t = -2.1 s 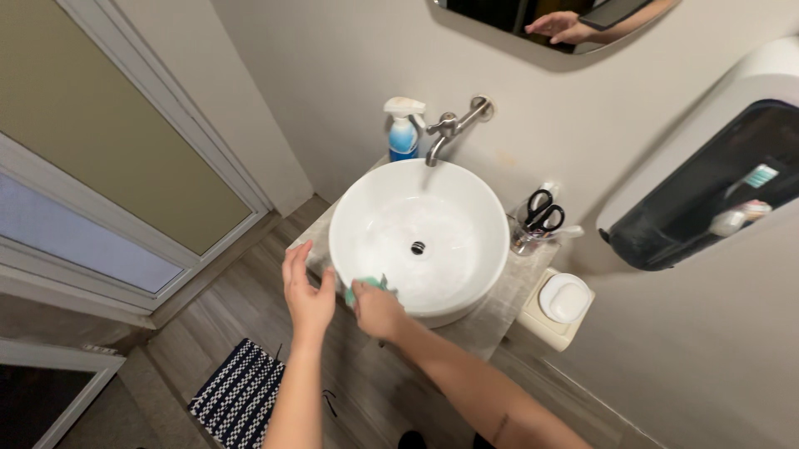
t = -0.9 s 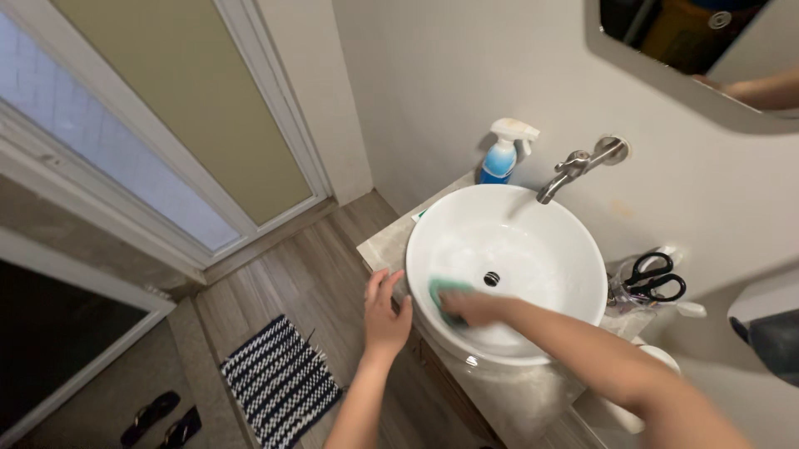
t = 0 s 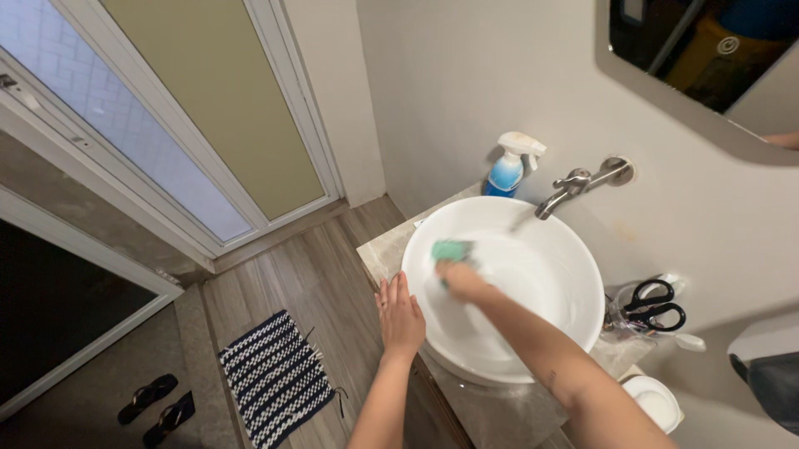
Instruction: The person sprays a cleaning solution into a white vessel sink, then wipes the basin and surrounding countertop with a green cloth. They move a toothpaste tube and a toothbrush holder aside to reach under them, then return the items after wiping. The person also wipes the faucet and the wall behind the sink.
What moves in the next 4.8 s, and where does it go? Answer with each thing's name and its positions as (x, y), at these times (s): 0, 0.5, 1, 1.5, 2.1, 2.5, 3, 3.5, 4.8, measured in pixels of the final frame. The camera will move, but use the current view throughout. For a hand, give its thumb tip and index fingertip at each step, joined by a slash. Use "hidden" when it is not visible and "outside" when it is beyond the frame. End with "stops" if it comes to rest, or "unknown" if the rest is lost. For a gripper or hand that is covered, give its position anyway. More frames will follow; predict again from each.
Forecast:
green cleaning cloth: (451, 253) (515, 244) (468, 335) (437, 314) (449, 324) (413, 259) (409, 278) (497, 372) (415, 284)
left hand: (413, 295)/(399, 272) (410, 296)/(397, 272) (402, 286)/(399, 271) (369, 290)/(361, 273) (376, 296)/(367, 277) (383, 303)/(373, 282) (376, 303)/(367, 283) (377, 306)/(370, 287) (389, 304)/(383, 285)
right hand: (450, 277)/(437, 269) (510, 248)/(511, 247) (469, 345)/(461, 342) (443, 320)/(440, 315) (460, 338)/(463, 341) (413, 249)/(416, 244) (406, 264)/(407, 261) (491, 373)/(486, 367) (411, 282)/(423, 269)

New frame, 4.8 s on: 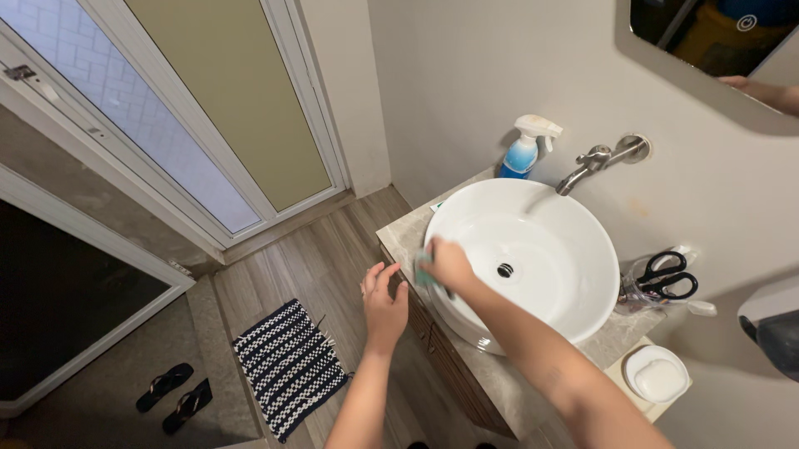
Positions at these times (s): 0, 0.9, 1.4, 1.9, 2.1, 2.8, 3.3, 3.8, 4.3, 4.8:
green cleaning cloth: (426, 267) (578, 286) (583, 283) (574, 255) (553, 218) (546, 226) (550, 228) (513, 186) (419, 242) (417, 260)
left hand: (403, 284)/(397, 267) (472, 280)/(468, 259) (477, 283)/(469, 260) (477, 282)/(468, 260) (477, 284)/(468, 262) (477, 283)/(467, 261) (478, 282)/(469, 260) (475, 280)/(467, 257) (458, 272)/(437, 249) (382, 283)/(358, 264)
right hand: (422, 265)/(433, 253) (578, 319)/(574, 315) (571, 301)/(572, 298) (566, 283)/(568, 279) (552, 239)/(543, 225) (552, 252)/(549, 244) (555, 250)/(555, 245) (514, 189)/(517, 188) (430, 263)/(420, 249) (438, 276)/(420, 275)

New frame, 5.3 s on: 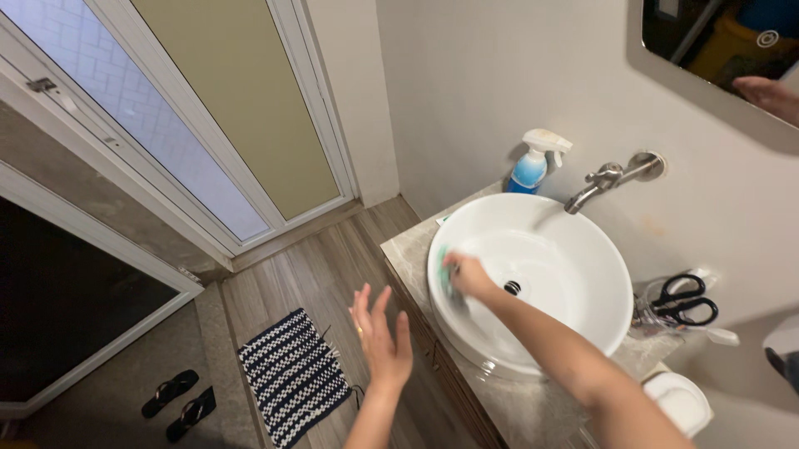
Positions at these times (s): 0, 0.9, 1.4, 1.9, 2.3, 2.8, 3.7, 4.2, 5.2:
green cleaning cloth: (447, 271) (478, 211) (570, 350) (466, 216) (470, 213) (493, 200) (434, 246) (521, 207) (475, 251)
left hand: (401, 312)/(385, 288) (402, 303)/(390, 282) (449, 280)/(439, 257) (436, 291)/(425, 268) (438, 292)/(427, 269) (418, 291)/(407, 269) (425, 281)/(415, 259) (418, 285)/(409, 263) (477, 283)/(467, 258)
right hand: (452, 275)/(444, 266) (468, 231)/(464, 218) (579, 345)/(579, 351) (476, 257)/(461, 227) (477, 238)/(466, 207) (484, 210)/(482, 201) (435, 275)/(425, 265) (522, 209)/(520, 189) (468, 274)/(461, 257)

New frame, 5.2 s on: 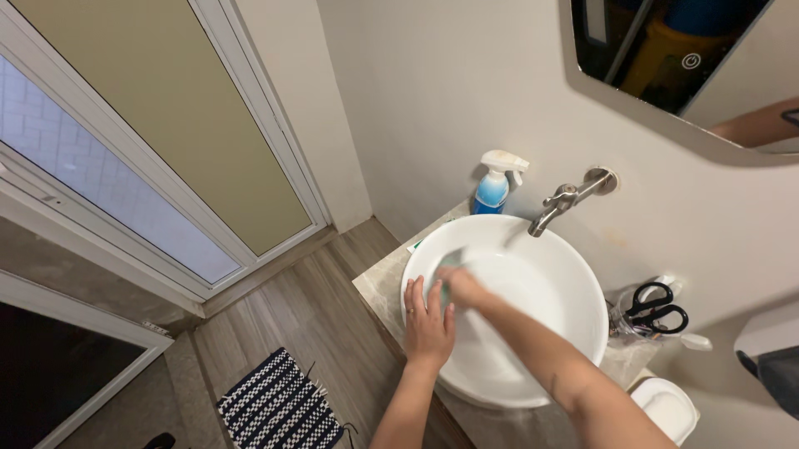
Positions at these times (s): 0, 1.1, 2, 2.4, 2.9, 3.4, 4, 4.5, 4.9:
green cleaning cloth: (448, 267) (548, 270) (559, 271) (516, 229) (525, 264) (527, 337) (476, 370) (415, 283) (403, 295)
left hand: (451, 306)/(438, 282) (451, 299)/(434, 276) (453, 300)/(437, 278) (453, 300)/(436, 279) (452, 298)/(435, 277) (452, 298)/(434, 277) (407, 300)/(397, 275) (373, 317)/(361, 294) (375, 322)/(364, 299)
right hand: (444, 291)/(436, 275) (564, 292)/(568, 291) (562, 287)/(560, 280) (541, 254)/(531, 240) (525, 297)/(518, 285) (528, 342)/(518, 342) (498, 373)/(471, 375) (419, 299)/(424, 292) (406, 295)/(416, 294)

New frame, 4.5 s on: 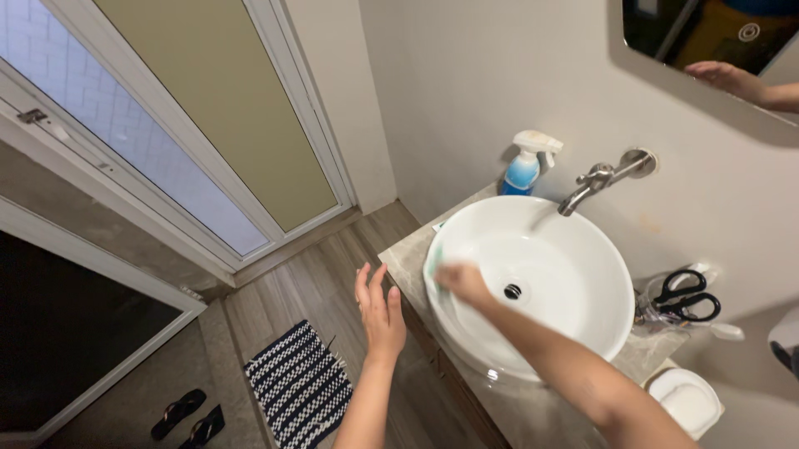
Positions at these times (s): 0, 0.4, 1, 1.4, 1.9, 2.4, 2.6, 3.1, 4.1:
green cleaning cloth: (437, 266) (424, 276) (427, 308) (459, 350) (506, 353) (558, 357) (524, 366) (564, 351) (573, 382)
left hand: (395, 290)/(385, 268) (398, 294)/(388, 272) (395, 302)/(389, 279) (400, 309)/(396, 287) (405, 317)/(404, 295) (432, 331)/(429, 308) (442, 336)/(438, 313) (478, 349)/(472, 326) (519, 365)/(518, 330)
right hand: (441, 281)/(445, 275) (427, 276)/(438, 275) (430, 306)/(442, 305) (462, 351)/(470, 354) (428, 300)/(432, 302) (557, 382)/(548, 369) (481, 360)/(481, 360) (576, 373)/(565, 366) (590, 388)/(579, 362)

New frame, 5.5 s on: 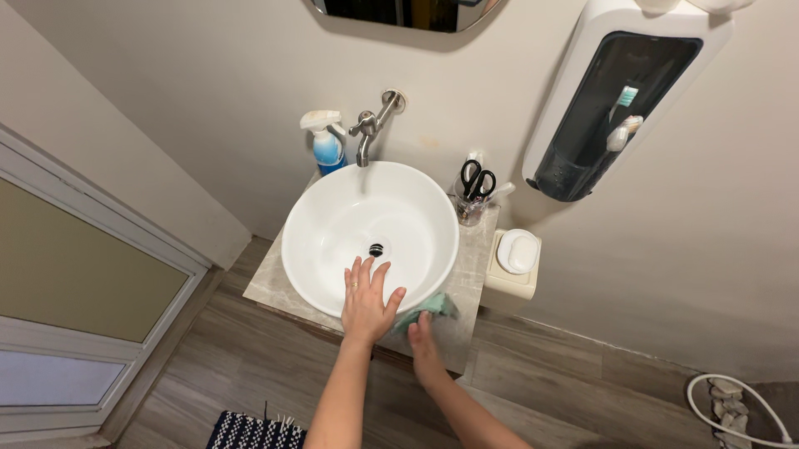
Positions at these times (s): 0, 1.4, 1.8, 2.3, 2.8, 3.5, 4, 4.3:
green cleaning cloth: (427, 311) (473, 273) (434, 336) (477, 246) (465, 295) (477, 264) (477, 245) (481, 206)
clear toothbrush holder cup with scissors: (471, 200) (471, 200) (471, 200) (471, 200) (471, 200) (468, 199) (470, 170) (467, 156)
left hand: (404, 288)/(386, 264) (408, 289)/(386, 263) (408, 289)/(386, 263) (407, 290)/(385, 262) (413, 277)/(397, 252) (468, 213)/(469, 210) (468, 180)/(466, 179) (465, 172)/(463, 171)
right hand: (421, 321)/(429, 308) (476, 302)/(459, 282) (425, 370)/(413, 353) (477, 277)/(462, 260) (469, 319)/(456, 307) (467, 289)/(457, 274) (472, 270)/(463, 257) (453, 217)/(445, 211)

